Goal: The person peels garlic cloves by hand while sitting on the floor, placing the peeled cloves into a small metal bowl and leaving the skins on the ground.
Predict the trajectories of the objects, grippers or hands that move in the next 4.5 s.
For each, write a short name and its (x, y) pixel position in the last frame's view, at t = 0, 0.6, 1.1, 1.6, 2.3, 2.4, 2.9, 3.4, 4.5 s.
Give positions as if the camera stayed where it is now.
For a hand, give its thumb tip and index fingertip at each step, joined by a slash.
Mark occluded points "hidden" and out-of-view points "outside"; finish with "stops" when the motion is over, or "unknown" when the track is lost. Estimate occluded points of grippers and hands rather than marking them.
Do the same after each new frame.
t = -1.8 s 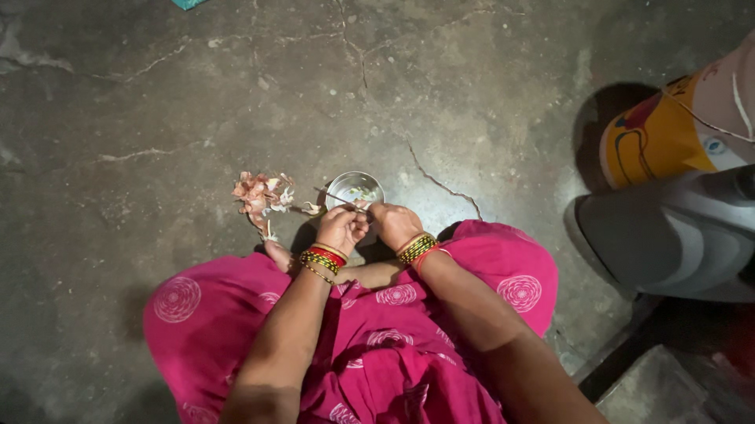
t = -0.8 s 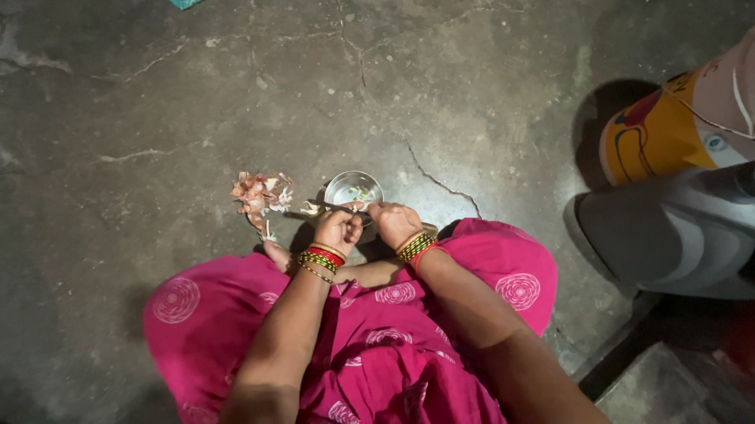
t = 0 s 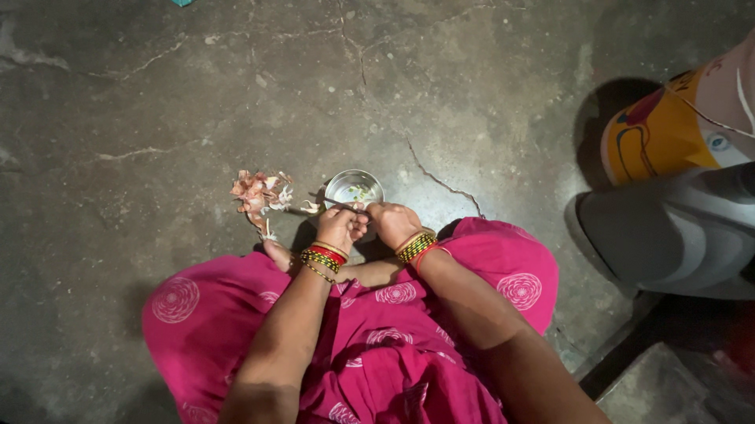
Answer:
long dark knife blade: (349, 206) (344, 206) (351, 208) (351, 199) (350, 204) (351, 204) (355, 205) (355, 194) (363, 189)
left hand: (354, 212)/(359, 207) (353, 213)/(360, 207) (352, 213)/(358, 209) (351, 209)/(353, 207) (351, 207)/(339, 189) (351, 208)/(339, 189) (354, 209)/(347, 192) (351, 200)/(350, 198) (363, 204)/(355, 208)
right hand: (378, 220)/(374, 216) (379, 218)/(374, 213) (375, 219)/(375, 218) (372, 217)/(372, 215) (372, 220)/(374, 217) (372, 221)/(375, 217) (373, 218)/(375, 215) (376, 215)/(381, 203) (379, 208)/(382, 198)

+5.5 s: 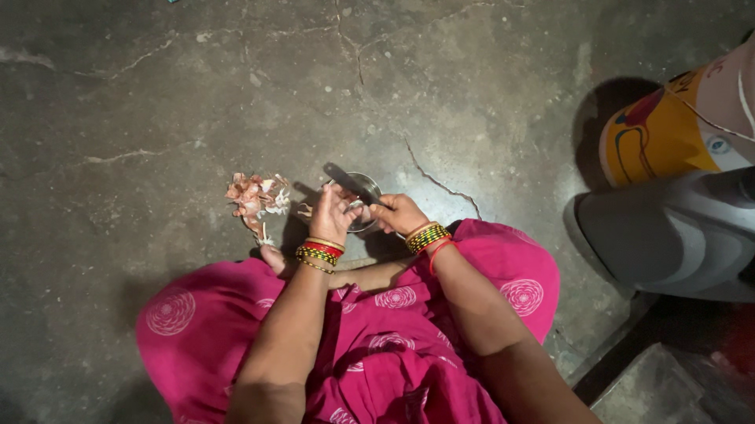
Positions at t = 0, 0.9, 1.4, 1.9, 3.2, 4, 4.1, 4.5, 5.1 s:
long dark knife blade: (359, 190) (368, 185) (373, 184) (379, 178) (384, 163) (354, 208) (348, 206) (352, 195) (349, 196)
garlic clove with skin: hidden hidden hidden hidden (325, 199) (339, 207) (338, 205) (345, 205) (345, 208)
left hand: (324, 187)/(343, 185) (358, 201)/(342, 199) (333, 205)/(323, 186) (285, 178)/(282, 174) (322, 185)/(319, 180) (334, 212)/(336, 206) (334, 208)/(335, 203) (342, 204)/(344, 202) (341, 205)/(343, 203)
right hand: (372, 209)/(375, 216) (376, 204)/(381, 202) (380, 202)/(385, 196) (386, 198)/(392, 193) (387, 193)/(380, 185) (366, 238)/(364, 241) (364, 237)/(362, 242) (364, 225)/(358, 225) (361, 226)/(357, 226)

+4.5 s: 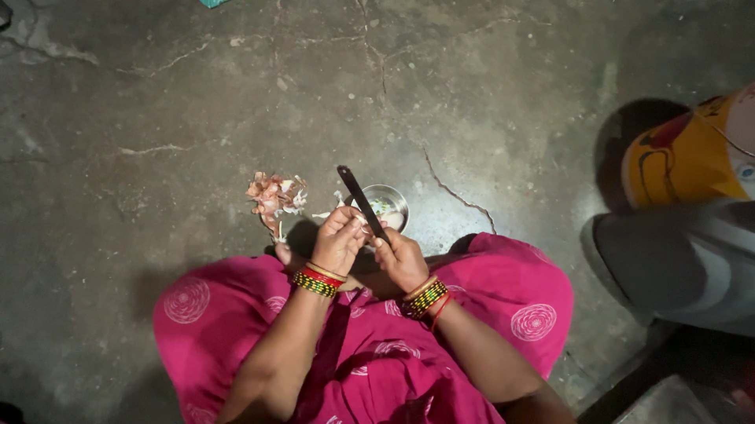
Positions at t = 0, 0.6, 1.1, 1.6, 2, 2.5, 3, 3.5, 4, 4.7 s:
long dark knife blade: (367, 210) (364, 210) (358, 221) (344, 227) (321, 233) (328, 231) (371, 225) (359, 217) stops
garlic clove with skin: (360, 219) (359, 222) (352, 228) (342, 239) (341, 243) (346, 244) (334, 242) (335, 241) (338, 243) (345, 253)
left hand: (357, 218)/(359, 216) (355, 219)/(358, 217) (346, 226)/(350, 225) (342, 239)/(344, 237) (333, 237)/(339, 237) (337, 239)/(341, 239) (325, 240)/(327, 225) (332, 239)/(336, 223) (335, 244)/(332, 234) (340, 251)/(334, 251)
right hand: (377, 240)/(371, 239) (374, 240)/(370, 240) (365, 250)/(366, 244) (359, 259)/(364, 248) (353, 263)/(359, 254) (346, 267)/(349, 270) (358, 247)/(357, 253) (342, 243)/(345, 241) (342, 246)/(347, 246) (348, 250)/(349, 246)

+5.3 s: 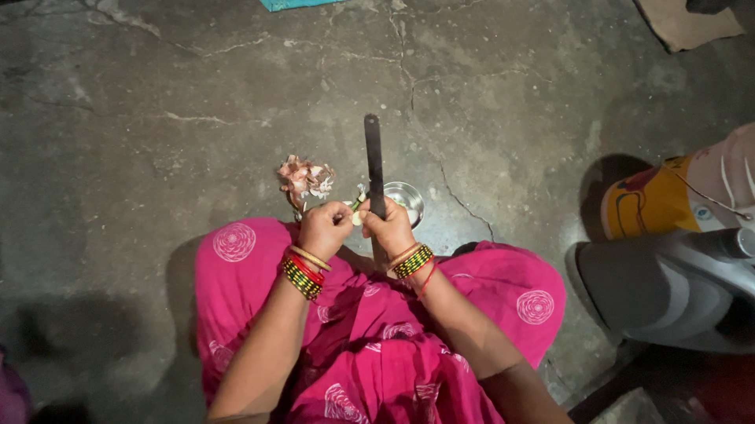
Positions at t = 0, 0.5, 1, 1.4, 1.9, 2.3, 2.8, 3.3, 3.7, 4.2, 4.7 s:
long dark knife blade: (376, 186) (375, 187) (371, 186) (390, 210) (384, 195) (382, 194) (383, 208) (385, 204) (386, 206) (426, 190) (415, 194)
garlic clove with skin: (356, 218) (357, 218) (359, 217) (356, 207) (362, 213) (361, 215) (365, 218) (362, 218) (360, 216) (404, 200) (397, 204)
left hand: (348, 216)/(349, 212) (352, 217)/(353, 217) (353, 216)/(352, 217) (348, 208)/(348, 205) (355, 211)/(354, 207) (357, 218)/(357, 218) (360, 220)/(361, 220) (359, 222)/(361, 220) (354, 220)/(358, 217) (311, 176)/(310, 176) (283, 167)/(283, 165)
right hand: (362, 214)/(363, 211) (361, 213)/(362, 209) (364, 212)/(361, 210) (380, 209)/(378, 207) (367, 211)/(367, 212) (366, 214)/(368, 214) (372, 215)/(370, 216) (369, 214)/(369, 213) (370, 214)/(367, 211) (410, 200)/(410, 197) (402, 203)/(400, 201)

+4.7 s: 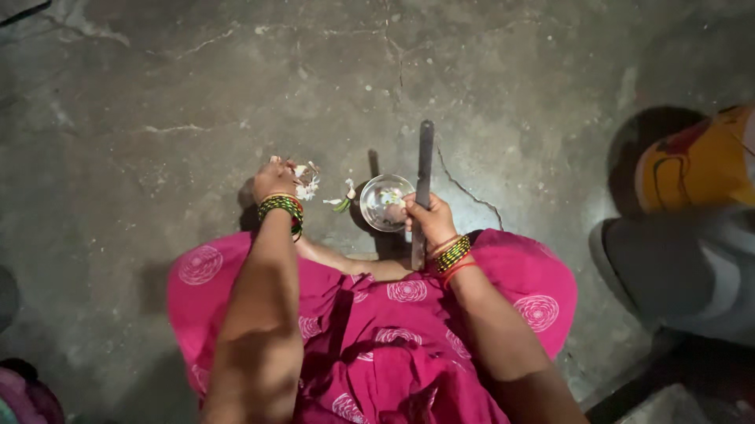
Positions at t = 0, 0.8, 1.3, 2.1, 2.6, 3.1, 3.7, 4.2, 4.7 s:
long dark knife blade: (422, 192) (419, 185) (417, 185) (419, 184) (419, 182) (422, 179) (428, 176) (438, 177) (423, 175)
garlic clove with skin: (403, 204) (400, 199) (399, 200) (401, 198) (401, 197) (402, 194) (408, 191) (420, 186) (411, 192)
pile of onion and garlic skins: (296, 178) (300, 168) (289, 164) (285, 162) (276, 158) (284, 164) stops
green chilli with garlic pieces: (343, 201) (343, 201) (343, 201) (343, 201) (343, 201) hidden hidden (341, 179) (332, 188)
left hand: (283, 165)/(284, 162) (293, 157)/(291, 155) (285, 165)/(270, 166) (326, 174)/(326, 178) (323, 159)/(317, 157) (356, 198)/(362, 180) (340, 182)/(344, 178) (338, 184)/(338, 173) (366, 203)/(360, 185)
right hand: (408, 204)/(407, 200) (406, 199)/(404, 198) (405, 199)/(402, 199) (406, 199)/(405, 198) (405, 198)/(403, 197) (408, 195)/(406, 194) (414, 192)/(412, 190) (424, 185)/(422, 186) (411, 192)/(411, 189)

